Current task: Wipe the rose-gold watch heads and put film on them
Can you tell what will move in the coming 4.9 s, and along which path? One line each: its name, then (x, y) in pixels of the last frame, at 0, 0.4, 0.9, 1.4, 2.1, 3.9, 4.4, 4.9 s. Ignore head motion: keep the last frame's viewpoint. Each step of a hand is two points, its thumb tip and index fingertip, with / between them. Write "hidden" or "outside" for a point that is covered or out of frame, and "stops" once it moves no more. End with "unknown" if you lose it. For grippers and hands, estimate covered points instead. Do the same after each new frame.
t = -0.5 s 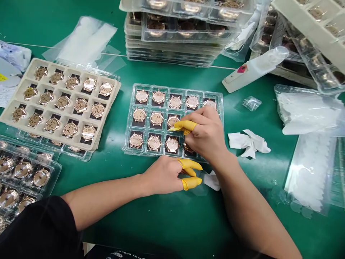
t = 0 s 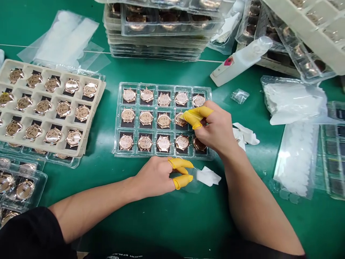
clear plastic tray of watch heads: (163, 121) (163, 121) (163, 121) (163, 121) (163, 121) (202, 114) hidden hidden
small yellow scraper pad: (185, 117) (182, 117) (191, 115) (204, 119) (202, 126) hidden (241, 158) (241, 158)
clear film backing strip: (191, 181) (192, 181) (191, 181) (193, 181) (192, 181) (189, 179) (185, 175) (187, 170)
left hand: (191, 178)/(194, 168) (191, 179)/(194, 168) (190, 178)/(194, 168) (190, 177)/(194, 169) (187, 177)/(194, 169) (183, 180)/(194, 180) (180, 169)/(191, 171) (180, 167)/(189, 168)
right hand: (190, 118)/(192, 121) (187, 118)/(191, 123) (194, 114)/(200, 122) (207, 120)/(215, 129) (209, 132)/(201, 128) (260, 102)/(244, 107) unknown

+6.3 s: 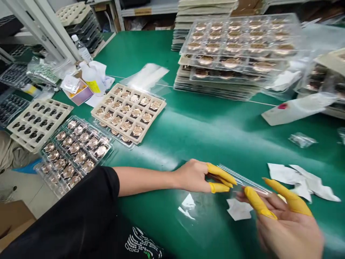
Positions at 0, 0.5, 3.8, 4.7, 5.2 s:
beige tray of watch heads: (128, 112) (128, 112) (200, 136) (200, 131) (200, 131)
rose-gold watch head: (137, 130) (137, 130) (228, 161) (229, 186) (224, 183)
clear film backing strip: (243, 183) (218, 175) (226, 196) hidden hidden
left hand: (230, 191)/(238, 185) (227, 194)/(230, 187) (227, 210)/(229, 207) (227, 199)/(231, 175) (224, 194)/(230, 177)
right hand: (234, 191)/(250, 183) (175, 126)/(176, 123) (236, 168)/(232, 165) (232, 183)/(241, 185) (234, 180)/(236, 190)

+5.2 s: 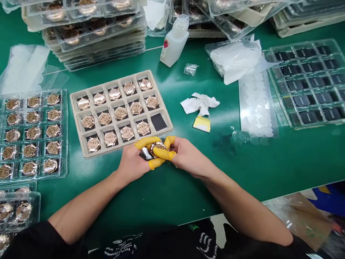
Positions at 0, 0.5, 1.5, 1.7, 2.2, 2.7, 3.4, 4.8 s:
small white wiping cloth: (177, 161) (177, 158) (195, 141) (194, 142) (198, 26) (184, 25) (166, 146) (162, 148)
right hand: (152, 152)/(165, 151) (184, 159)/(176, 159) (195, 138)/(197, 138) (192, 140)/(198, 139) (179, 33)/(191, 22) (177, 25)/(192, 31) (155, 146)/(159, 146) (155, 144)/(157, 145)

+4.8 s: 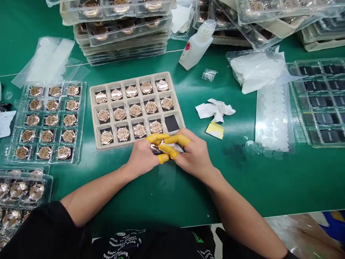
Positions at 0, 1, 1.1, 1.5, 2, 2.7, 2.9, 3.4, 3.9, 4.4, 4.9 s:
rose-gold watch head: (165, 147) (171, 152) (172, 152) (171, 150) (171, 151) (170, 149) (170, 150) stops
small white wiping cloth: (175, 147) (194, 144) stops
clear film backing strip: hidden (174, 163) (175, 162) (177, 161) (180, 163) (177, 164) (179, 165) stops
left hand: (169, 155)/(169, 139) (174, 160)/(175, 145) (174, 160)/(175, 145) (173, 160)/(174, 143) (173, 161)/(175, 144) (173, 161)/(175, 142) (174, 165)/(176, 144) stops
right hand: (169, 142)/(170, 144) (184, 151)/(185, 149) (186, 151)/(184, 149) (186, 150)/(184, 149) (190, 151)/(184, 155) (173, 150)/(174, 150) (174, 151)/(177, 152) (179, 152)/(177, 152) (178, 151)/(175, 151) (176, 151)/(175, 151) (221, 123)/(221, 133)

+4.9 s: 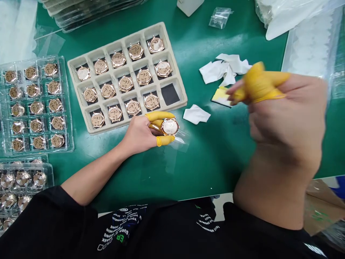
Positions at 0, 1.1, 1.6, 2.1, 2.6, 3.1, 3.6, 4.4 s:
rose-gold watch head: (170, 127) (165, 126) (168, 124) (169, 127) (179, 102) (172, 92) (170, 97) (170, 97)
small yellow scraper pad: (222, 96) (174, 126) (182, 122) (191, 124) hidden hidden hidden (225, 107)
clear film backing strip: (180, 141) (168, 148) (170, 147) (174, 143) (174, 138) stops
left hand: (173, 141)/(173, 119) (169, 138)/(170, 118) (170, 137)/(171, 117) (172, 139)/(172, 120) (176, 138)/(175, 113) (177, 140)/(177, 125) (177, 139)/(178, 126) (175, 138)/(174, 129)
right hand: (231, 80)/(230, 95) (175, 132)/(177, 130) (183, 129)/(178, 125) (195, 128)/(190, 127) (177, 103)/(180, 92) (175, 87)/(172, 87) (174, 90)/(172, 88) (159, 105)/(157, 97)

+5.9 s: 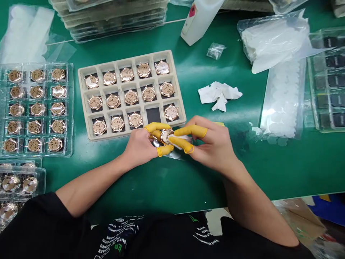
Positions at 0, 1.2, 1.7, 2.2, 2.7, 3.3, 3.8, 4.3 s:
rose-gold watch head: (167, 137) (166, 135) (171, 144) (174, 149) (174, 150) (169, 138) stops
small white wiping cloth: (181, 139) (179, 132) (196, 107) stops
clear film backing strip: (174, 153) (176, 149) (184, 141) (175, 137) (176, 139) (185, 142) (179, 153) (178, 155)
left hand: (170, 149)/(171, 130) (170, 148)/(169, 128) (175, 153)/(179, 138) (175, 158)/(183, 145) (176, 157)/(186, 144) (174, 150)/(173, 131) stops
right hand: (170, 137)/(170, 137) (171, 133)/(171, 132) (193, 134)/(193, 119) (186, 139)/(177, 128) (187, 137)/(183, 138) (193, 128)/(194, 127) (175, 138)/(176, 137) (172, 138)/(174, 138)

